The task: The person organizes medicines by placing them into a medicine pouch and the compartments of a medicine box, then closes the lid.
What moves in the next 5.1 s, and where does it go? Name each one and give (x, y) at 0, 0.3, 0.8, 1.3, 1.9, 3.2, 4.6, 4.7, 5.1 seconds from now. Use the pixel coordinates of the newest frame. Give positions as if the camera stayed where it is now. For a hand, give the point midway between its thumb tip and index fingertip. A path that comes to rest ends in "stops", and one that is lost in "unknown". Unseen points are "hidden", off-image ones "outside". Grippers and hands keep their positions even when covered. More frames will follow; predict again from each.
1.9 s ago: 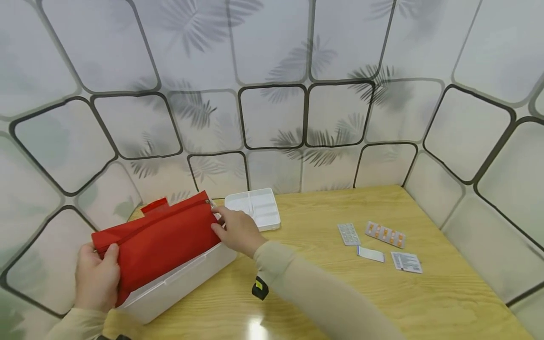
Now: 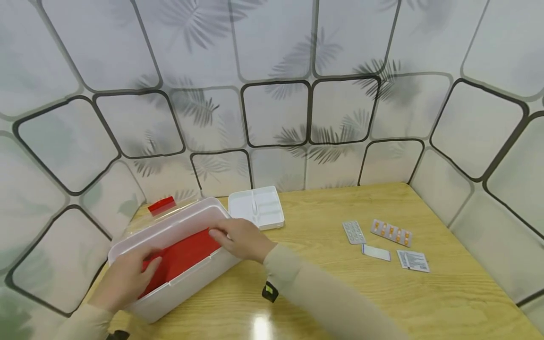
red zippered pouch: (181, 257) (324, 246) stops
white medicine box with clear lid: (177, 263) (177, 263) (177, 263) (177, 263) (172, 264) (246, 267) (293, 255) stops
white compartment tray: (256, 208) (256, 208) (254, 209) (259, 214) (258, 216) (302, 196) (274, 228) (273, 228) (268, 231)
left hand: (163, 256) (145, 255) (135, 254) (133, 257) (128, 267) (202, 258) (247, 243) stops
right hand: (215, 233) (256, 207) (258, 221) (261, 227) (262, 220) (313, 201) (278, 233) (275, 234) (269, 238)

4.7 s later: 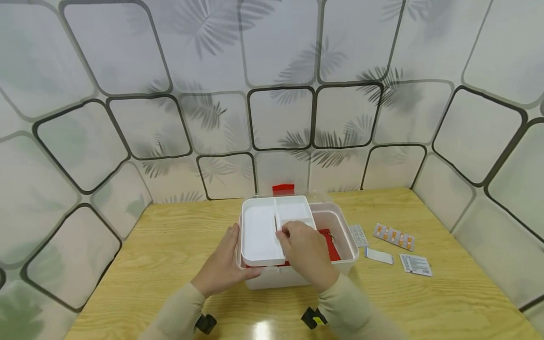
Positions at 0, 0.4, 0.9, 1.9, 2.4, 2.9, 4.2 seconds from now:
white compartment tray: (277, 229) (273, 231) (273, 231) (273, 232) (273, 234) (274, 237) (267, 235)
right hand: (279, 234) (273, 238) (273, 239) (274, 238) (274, 241) (274, 244) (269, 243)

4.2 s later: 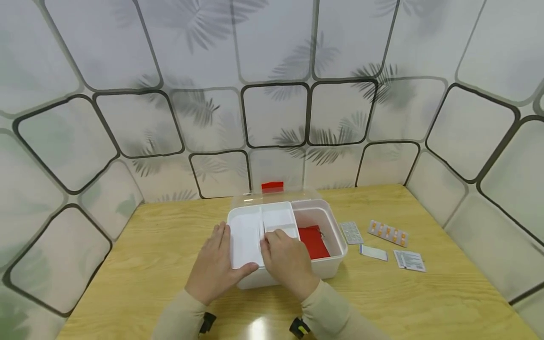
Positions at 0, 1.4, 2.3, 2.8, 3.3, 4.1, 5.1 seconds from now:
right hand: (264, 242) (262, 254) (275, 245) (347, 213) unknown

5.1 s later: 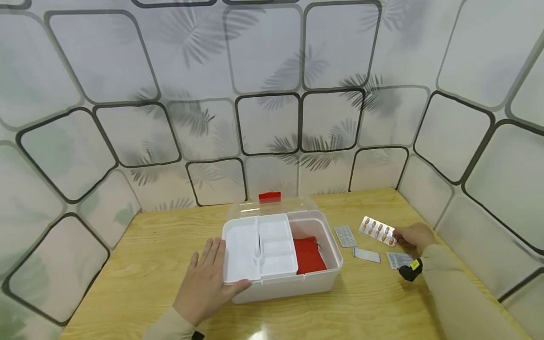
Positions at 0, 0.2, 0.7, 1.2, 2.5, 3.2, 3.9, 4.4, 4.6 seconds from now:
blister pack of orange capsules: (378, 230) (379, 231) (379, 232) (371, 216) (263, 231) (247, 244) (237, 255) (235, 260) (235, 260)
right hand: (394, 237) (393, 233) (395, 232) (386, 219) (282, 233) (259, 245) (248, 261) stops

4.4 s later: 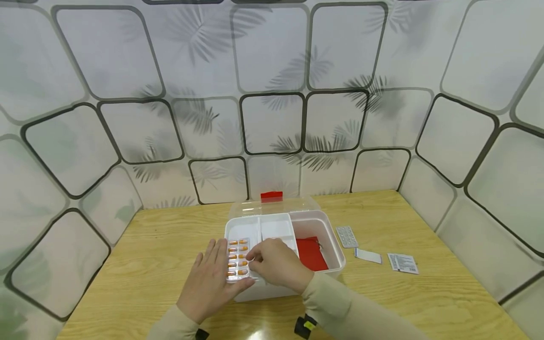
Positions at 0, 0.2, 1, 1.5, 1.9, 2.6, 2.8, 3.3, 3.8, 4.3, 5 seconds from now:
white wipe packet with red label: (406, 263) (406, 263) (406, 263) (406, 263) (406, 263) (402, 262) (400, 263) (389, 262) (369, 242) (363, 231) (335, 208)
right hand: (250, 262) (250, 263) (334, 216) (405, 239) (412, 252) (407, 259) (406, 260) (397, 255) (383, 240) (376, 232) (348, 210)

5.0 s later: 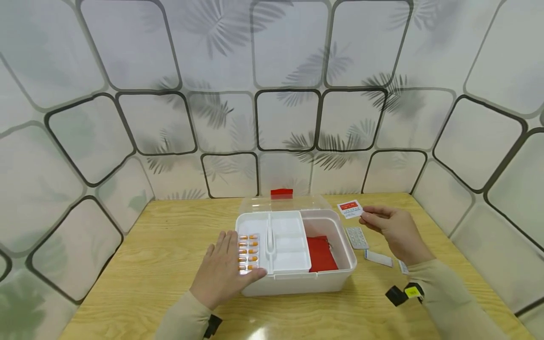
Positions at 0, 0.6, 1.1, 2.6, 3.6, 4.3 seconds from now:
white wipe packet with red label: (350, 209) (306, 210) (287, 224) (283, 226) stops
right hand: (362, 211) (315, 209) (295, 220) (313, 204) (428, 251) (424, 261)

